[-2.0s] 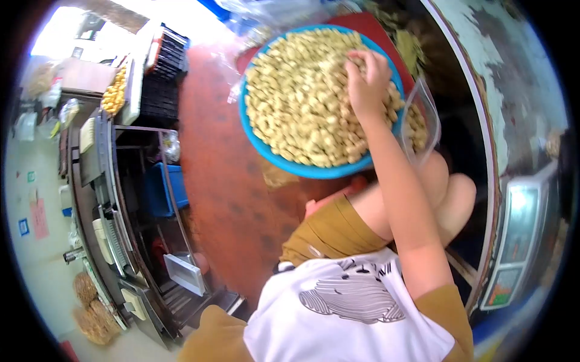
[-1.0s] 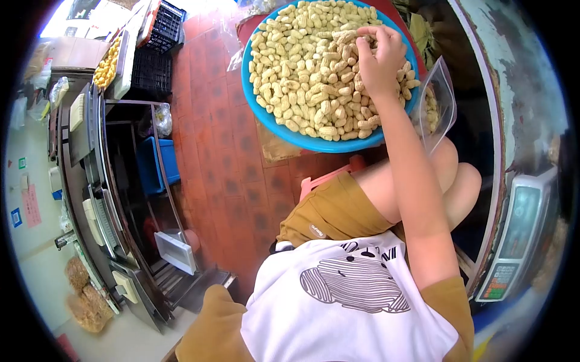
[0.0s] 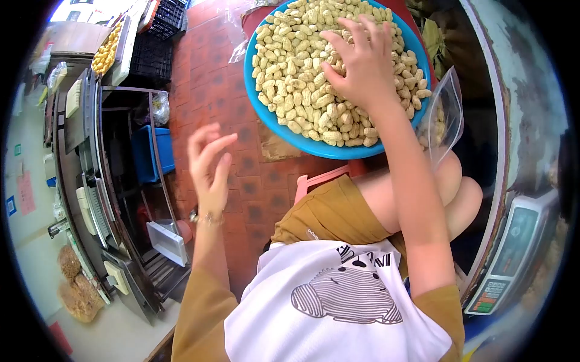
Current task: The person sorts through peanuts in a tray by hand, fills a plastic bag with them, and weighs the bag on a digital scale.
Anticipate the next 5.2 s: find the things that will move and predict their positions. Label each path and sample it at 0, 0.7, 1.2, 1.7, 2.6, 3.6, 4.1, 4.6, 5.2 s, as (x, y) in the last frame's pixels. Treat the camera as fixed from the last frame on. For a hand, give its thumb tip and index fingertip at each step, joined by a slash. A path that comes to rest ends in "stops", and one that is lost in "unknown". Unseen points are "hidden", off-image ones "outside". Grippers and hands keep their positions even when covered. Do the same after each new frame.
single peanut in shell: hidden hidden hidden hidden (322, 75) (330, 89) (323, 90) (326, 89) (331, 85)
left hand: (230, 155)/(234, 141) (145, 164)/(112, 154) (261, 64)/(257, 60) (284, 47)/(281, 51) (318, 70)/(317, 51) (325, 96)/(317, 95) (318, 91)/(317, 99) (307, 80)/(318, 87) (328, 89)/(326, 81)
right hand: (327, 61)/(329, 37) (277, 58)/(289, 49) (320, 60)/(320, 51) (341, 65)/(342, 52) (333, 75)/(334, 66) (336, 94)/(342, 92) (333, 98)/(336, 93) (336, 90)/(334, 82) (345, 84)/(346, 78)

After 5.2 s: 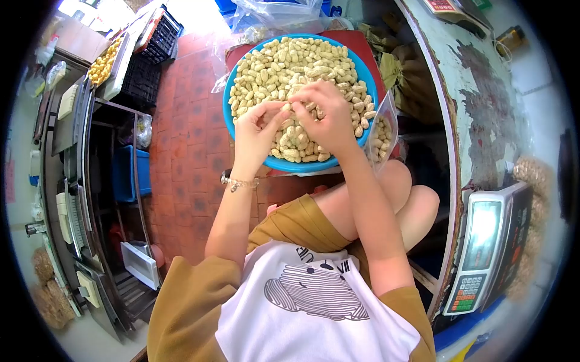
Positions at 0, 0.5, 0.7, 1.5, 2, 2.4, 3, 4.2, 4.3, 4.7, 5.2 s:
left hand: (285, 111)/(285, 106) (281, 116)/(277, 114) (283, 118)/(281, 116) (281, 105)/(297, 110) (212, 136)/(216, 141) (211, 125)/(216, 136) (237, 92)/(248, 106) (246, 93)/(248, 95) (246, 93)/(248, 95) (228, 101)/(232, 99) (264, 85)/(269, 79)
right hand: (296, 105)/(297, 101) (290, 118)/(296, 118) (290, 120)/(298, 121) (310, 93)/(305, 90) (316, 88)/(307, 82) (291, 100)/(301, 75) (285, 97)/(296, 78) (288, 99)/(293, 95) (289, 100)/(294, 96) (286, 93)/(292, 87) (304, 73)/(307, 77)

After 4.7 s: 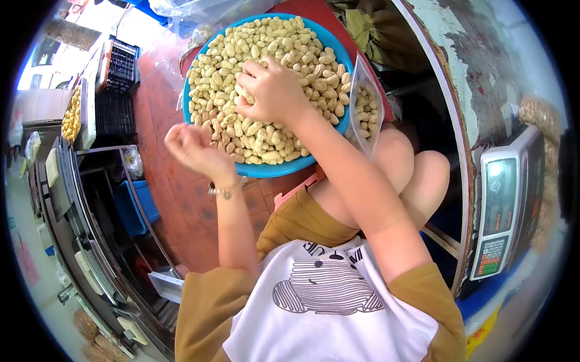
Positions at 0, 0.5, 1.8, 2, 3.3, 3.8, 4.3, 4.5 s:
handful of peanuts: hidden (234, 102) (233, 90) (210, 95) (201, 125) (203, 123) stops
left hand: (180, 129)/(184, 125) (215, 93)/(219, 84) (213, 86)/(211, 65) (190, 94)/(191, 69) (184, 123)/(185, 105) (186, 122)/(187, 105) stops
right hand: (241, 95)/(246, 85) (254, 65)/(259, 68) (291, 35)/(266, 31) (275, 50)/(268, 49) (253, 89)/(239, 70) (233, 105)/(231, 88) (233, 105)/(237, 94) (236, 101)/(238, 92)

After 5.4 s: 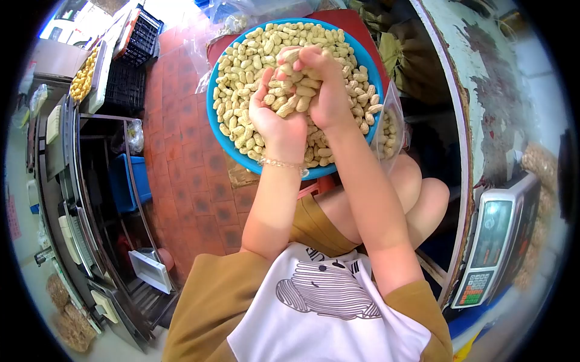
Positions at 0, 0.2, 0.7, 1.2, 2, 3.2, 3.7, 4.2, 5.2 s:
clear zip bag of peanuts: (391, 129) (391, 129) (391, 129) (391, 129) (391, 129) (391, 129) (391, 129) (396, 136) (407, 130)
handful of peanuts: (293, 89) (288, 89) (269, 98) (284, 103) (378, 167) (393, 145) hidden hidden hidden
left hand: (260, 85)/(268, 67) (257, 83)/(264, 62) (239, 91)/(247, 70) (257, 88)/(270, 67) (367, 147)/(379, 116) (381, 126)/(387, 109) (389, 145)/(395, 121) (373, 130)/(374, 116) (383, 128)/(384, 117)
right hand: (305, 53)/(300, 68) (307, 65)/(291, 79) (283, 74)/(266, 86) (308, 74)/(299, 59) (394, 149)/(391, 124) (427, 144)/(413, 124) (406, 147)/(416, 134) (421, 148)/(430, 145) (430, 139)/(438, 146)

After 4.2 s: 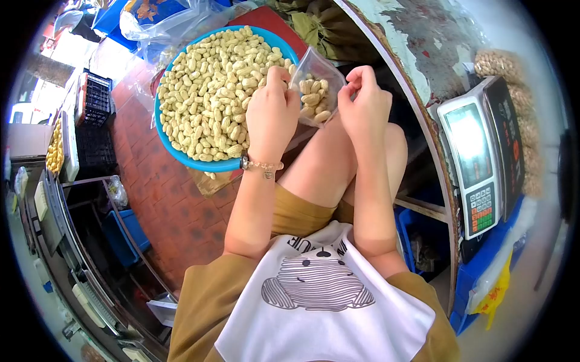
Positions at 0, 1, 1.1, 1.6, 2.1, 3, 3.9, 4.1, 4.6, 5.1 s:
clear zip bag of peanuts: (316, 89) (324, 79) (324, 79) (327, 83) stops
left hand: (290, 91)/(285, 79) (290, 83)/(286, 74) (281, 94)/(281, 90) (194, 116)/(174, 109) (208, 103)/(188, 94) (176, 88)/(185, 77) (203, 77)/(211, 75) (202, 77)/(211, 75) (205, 74)/(213, 74) (193, 78)/(201, 68)
right hand: (345, 89)/(350, 82) (348, 76)/(358, 79) (347, 74)/(356, 73) (214, 85)/(217, 63) (230, 76)/(238, 60) (234, 50)/(226, 56) (211, 80)/(210, 71) (209, 79)/(212, 75) (213, 70)/(215, 71) (218, 60)/(212, 65)

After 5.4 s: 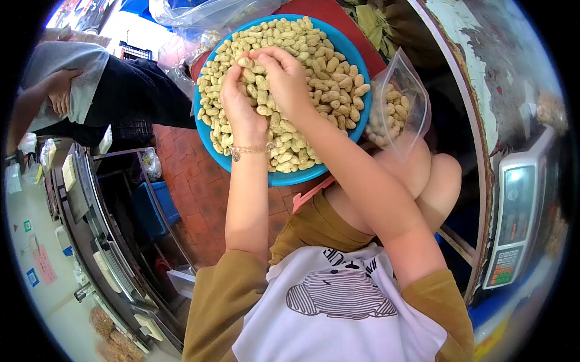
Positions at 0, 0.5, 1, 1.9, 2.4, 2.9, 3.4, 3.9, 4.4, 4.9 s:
large handful of peanuts: (256, 85) (264, 85) (264, 93) (267, 89) (262, 95) (271, 93) (269, 97) (270, 109) (419, 135) (403, 138)
left hand: (234, 66)/(246, 55) (223, 80)/(236, 60) (232, 88)/(235, 67) (218, 96)/(232, 62) (224, 97)/(230, 62) (224, 99)/(243, 58) (233, 96)/(241, 63) (233, 102)/(244, 57) (400, 112)/(404, 82) (381, 112)/(401, 109)
right hand: (261, 57)/(253, 58) (284, 54)/(263, 46) (280, 60)/(263, 57) (299, 53)/(278, 47) (283, 62)/(257, 62) (291, 59)/(266, 51) (285, 71)/(262, 59) (286, 73)/(260, 51) (443, 117)/(422, 89) (434, 112)/(417, 92)

